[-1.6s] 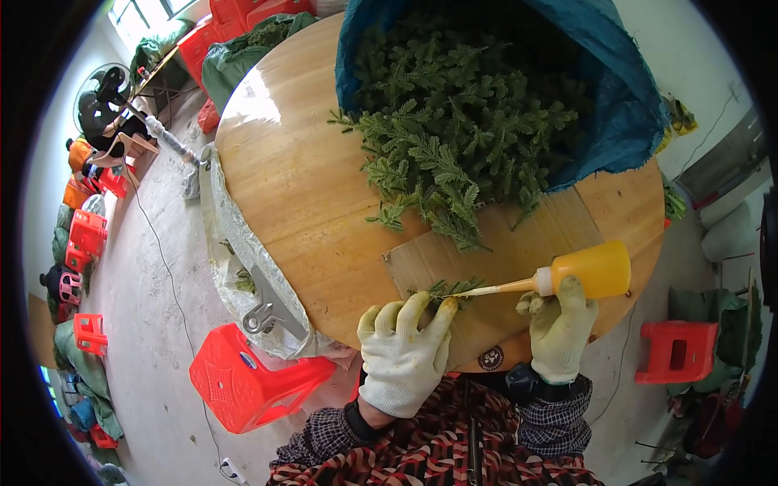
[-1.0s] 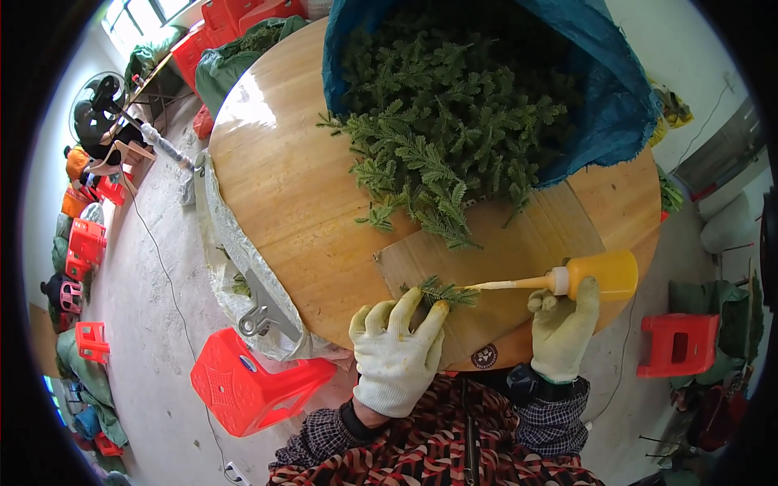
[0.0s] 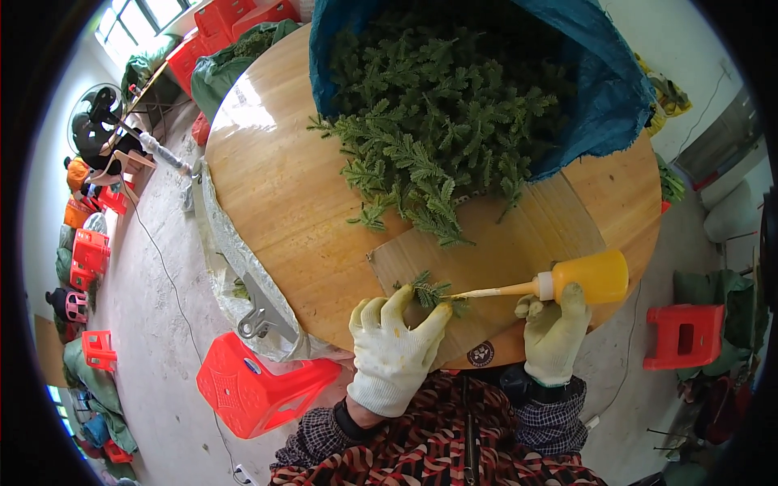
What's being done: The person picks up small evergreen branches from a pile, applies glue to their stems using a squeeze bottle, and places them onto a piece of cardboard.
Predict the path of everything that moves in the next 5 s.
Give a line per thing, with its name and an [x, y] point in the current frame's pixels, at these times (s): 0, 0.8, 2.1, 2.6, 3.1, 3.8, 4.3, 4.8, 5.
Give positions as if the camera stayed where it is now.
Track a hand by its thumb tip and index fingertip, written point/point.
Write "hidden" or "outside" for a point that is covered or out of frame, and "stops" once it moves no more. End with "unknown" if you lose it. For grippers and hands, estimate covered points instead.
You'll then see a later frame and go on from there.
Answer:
yellow glue squeeze bottle: [587, 278] [583, 280] [593, 303] [594, 307] [596, 311] [616, 284] [606, 281] stops
small evergreen sprig: [430, 293] [433, 290] [434, 290] [433, 290] [427, 289] [417, 287] [405, 275] [382, 279] [253, 271]
right hand: [572, 282]/[559, 273] [559, 283]/[551, 274] [568, 305]/[564, 291] [570, 308]/[566, 294] [573, 312]/[571, 291] [608, 282]/[592, 270] [597, 280]/[582, 269] stops

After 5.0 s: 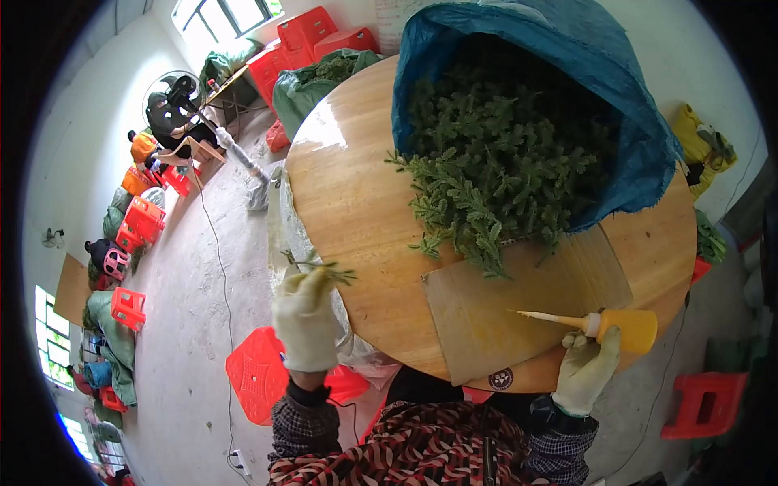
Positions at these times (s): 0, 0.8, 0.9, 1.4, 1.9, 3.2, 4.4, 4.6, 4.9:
yellow glue squeeze bottle: [625, 330] [624, 332] [624, 331] [623, 331] [624, 332] [579, 309] [558, 302] stops
small evergreen sprig: [429, 245] [429, 245] [429, 245] [433, 245] [451, 290] [499, 335] [487, 321] stops
left hand: [332, 284]/[329, 271] [298, 275]/[294, 266] [318, 267]/[312, 253] [427, 260]/[424, 244] [440, 300]/[439, 291] [496, 346]/[498, 312] [478, 336]/[472, 305] [470, 336]/[471, 314] [465, 349]/[477, 332]
right hand: [619, 326]/[606, 316] [615, 329]/[605, 315] [615, 328]/[605, 315] [617, 326]/[604, 317] [617, 328]/[602, 320] [571, 303]/[547, 295] [541, 298]/[524, 288] stops

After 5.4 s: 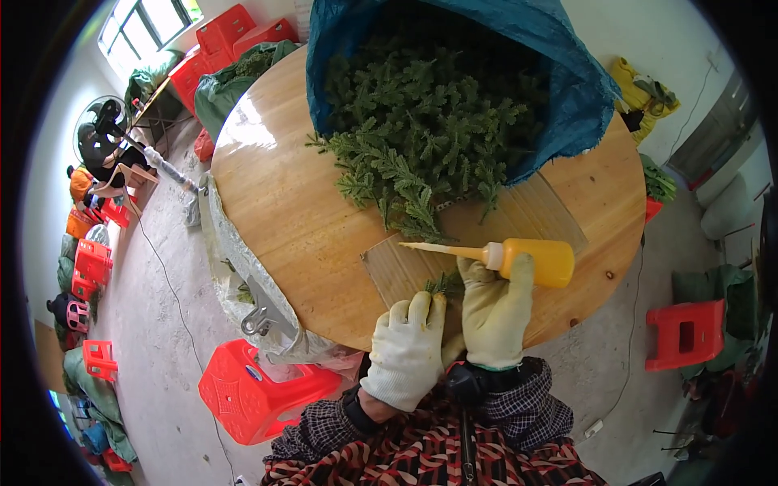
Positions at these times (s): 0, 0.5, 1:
yellow glue squeeze bottle: [535, 261] [568, 270] [566, 279]
right hand: [525, 255]/[508, 247] [564, 265]/[544, 257] [550, 281]/[533, 271]

